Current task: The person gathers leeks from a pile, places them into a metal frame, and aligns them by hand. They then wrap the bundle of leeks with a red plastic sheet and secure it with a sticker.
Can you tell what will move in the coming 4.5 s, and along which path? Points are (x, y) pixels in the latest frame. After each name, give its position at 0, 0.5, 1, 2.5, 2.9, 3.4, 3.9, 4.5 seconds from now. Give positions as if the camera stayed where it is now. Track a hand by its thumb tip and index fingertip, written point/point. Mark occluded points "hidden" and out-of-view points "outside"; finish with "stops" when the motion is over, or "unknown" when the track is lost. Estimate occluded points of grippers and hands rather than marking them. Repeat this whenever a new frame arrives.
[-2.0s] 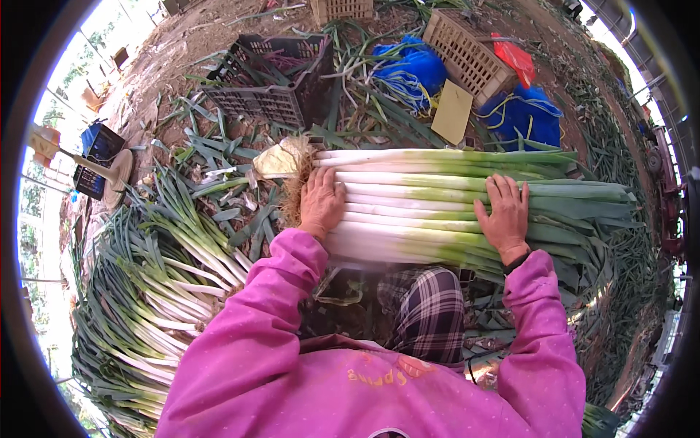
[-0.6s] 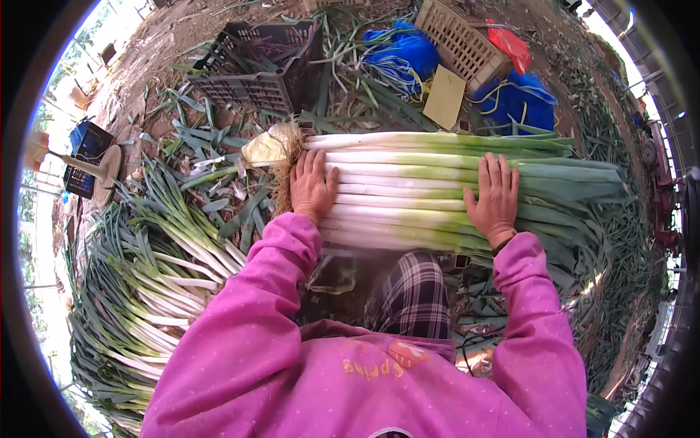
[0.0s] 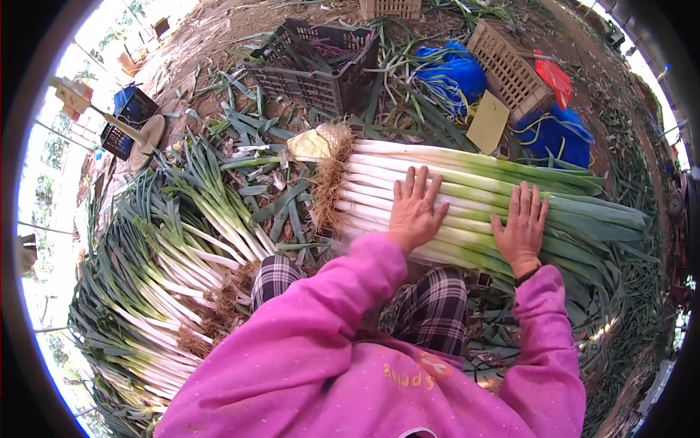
left hand: (445, 202)/(436, 172) (441, 197)/(432, 168) (396, 175)/(386, 156) (488, 247)/(488, 234) (486, 247)/(486, 234) (484, 246)/(484, 233) (483, 246)/(482, 234) (484, 230)/(483, 206)
right hand: (496, 214)/(518, 185) (490, 207)/(516, 180) (491, 216)/(517, 188) (531, 299)/(535, 287) (538, 295)/(541, 295) (592, 268)/(587, 275) (568, 330)/(575, 327) (509, 231)/(525, 211)

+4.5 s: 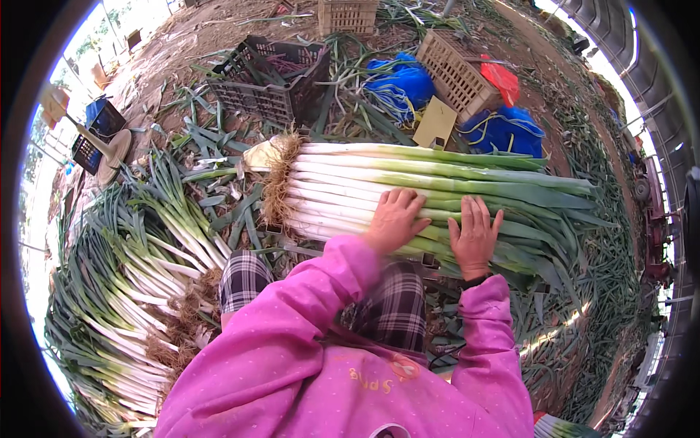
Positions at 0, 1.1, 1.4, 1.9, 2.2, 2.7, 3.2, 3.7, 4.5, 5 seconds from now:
left hand: (426, 217)/(423, 194) (429, 190)/(428, 165) (426, 186)/(429, 168) (426, 157)/(429, 144) (424, 165)/(426, 160) (444, 189)/(437, 163) (376, 182)/(367, 156) (342, 172)/(331, 151) (322, 171)/(310, 153) (270, 154)/(271, 146)
right hand: (451, 216)/(465, 195) (447, 210)/(458, 182) (447, 210)/(458, 181) unknown

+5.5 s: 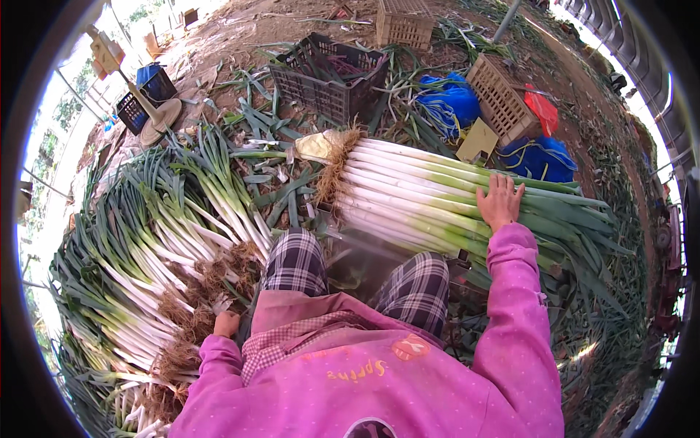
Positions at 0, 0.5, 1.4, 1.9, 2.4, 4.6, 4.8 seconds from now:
leek with white stalk and green leaves: hidden hidden (160, 251) (191, 201) (229, 178) (459, 212) (461, 243)
left hand: (236, 311)/(235, 312) (261, 282)/(258, 285) (176, 255)/(177, 261) (195, 199)/(201, 196) (235, 198)/(231, 188) (350, 191)/(357, 175) (375, 208)/(381, 202)
right hand: (481, 187)/(495, 172) (487, 190)/(501, 175) (507, 195)/(517, 179) (495, 190)/(509, 173) (465, 189)/(470, 162) (629, 254)/(629, 225) (570, 275)/(569, 260)

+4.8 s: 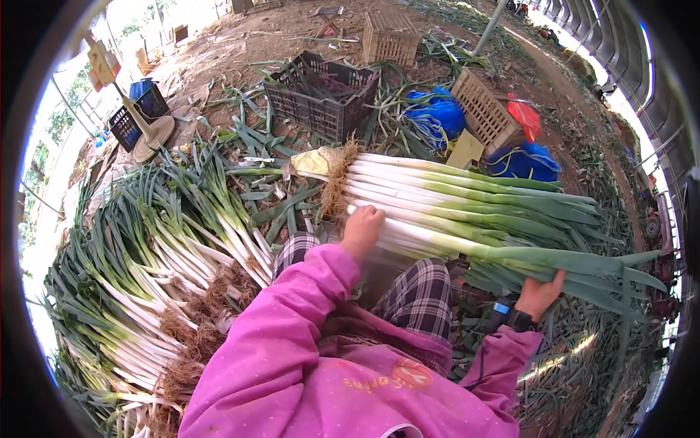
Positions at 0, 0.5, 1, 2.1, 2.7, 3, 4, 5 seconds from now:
leek with white stalk and green leaves: (459, 245) (465, 242) (467, 250) (451, 244) (457, 243) (450, 246) (455, 251) (444, 247)
left hand: (376, 218)/(382, 213) (426, 242)/(441, 223) (426, 242)/(442, 225) (411, 250)/(421, 236) (438, 235)/(444, 225) (434, 246)/(439, 237) (378, 240)/(370, 212) (366, 240)/(364, 213)
right hand: (563, 264)/(560, 251) (536, 256)/(533, 248) (525, 273)/(522, 273) (478, 261)/(479, 258) (473, 253)/(472, 253) (482, 257)/(481, 249) (508, 260)/(529, 250) (545, 282)/(539, 286)

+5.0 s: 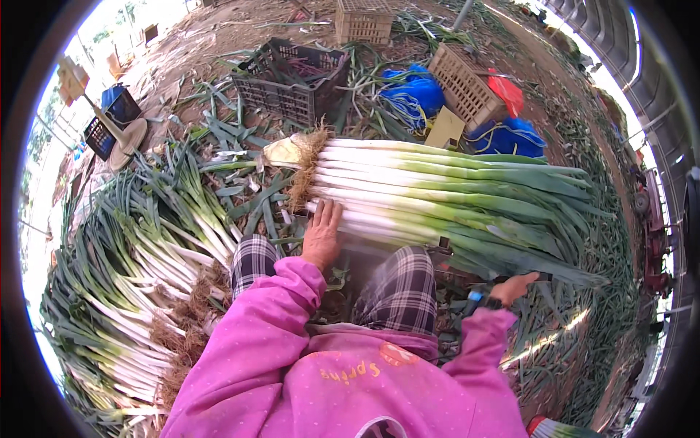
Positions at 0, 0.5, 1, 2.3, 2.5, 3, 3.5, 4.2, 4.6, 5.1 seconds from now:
left hand: (345, 229)/(340, 201) (361, 206)/(357, 200) (424, 202)/(427, 191) (422, 199)/(427, 187) (425, 204)/(427, 194) (347, 184)/(344, 178) (345, 182)/(344, 179) (430, 200)/(433, 191) (340, 168)/(336, 167) (342, 175)/(340, 169)
right hand: (535, 265)/(529, 268) (450, 229)/(452, 216) (457, 230)/(455, 221) (453, 219)/(459, 214) (452, 219)/(457, 213) (452, 212)/(455, 204) (450, 213)/(455, 208) (450, 211)/(456, 204) stops

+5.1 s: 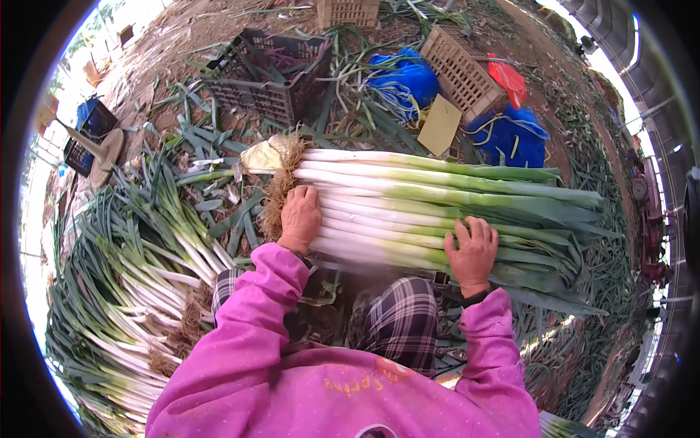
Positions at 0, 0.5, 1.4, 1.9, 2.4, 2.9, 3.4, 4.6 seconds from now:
leek with white stalk and green leaves: (427, 163) (427, 163) (427, 163) (427, 163) (427, 163) (427, 163) (422, 164) (408, 162)
left hand: (322, 191)/(319, 184) (424, 213)/(436, 198) (320, 180)/(317, 178) (332, 184)/(338, 171) (431, 196)/(437, 180) (341, 185)/(337, 172) (415, 171)/(422, 157) (341, 187)/(336, 165)
right hand: (449, 232)/(458, 222) (449, 232)/(457, 221) (448, 221)/(457, 202) (446, 221)/(455, 204) (446, 222)/(457, 204) (440, 222)/(461, 194) (438, 220)/(457, 193) (436, 200)/(457, 178)

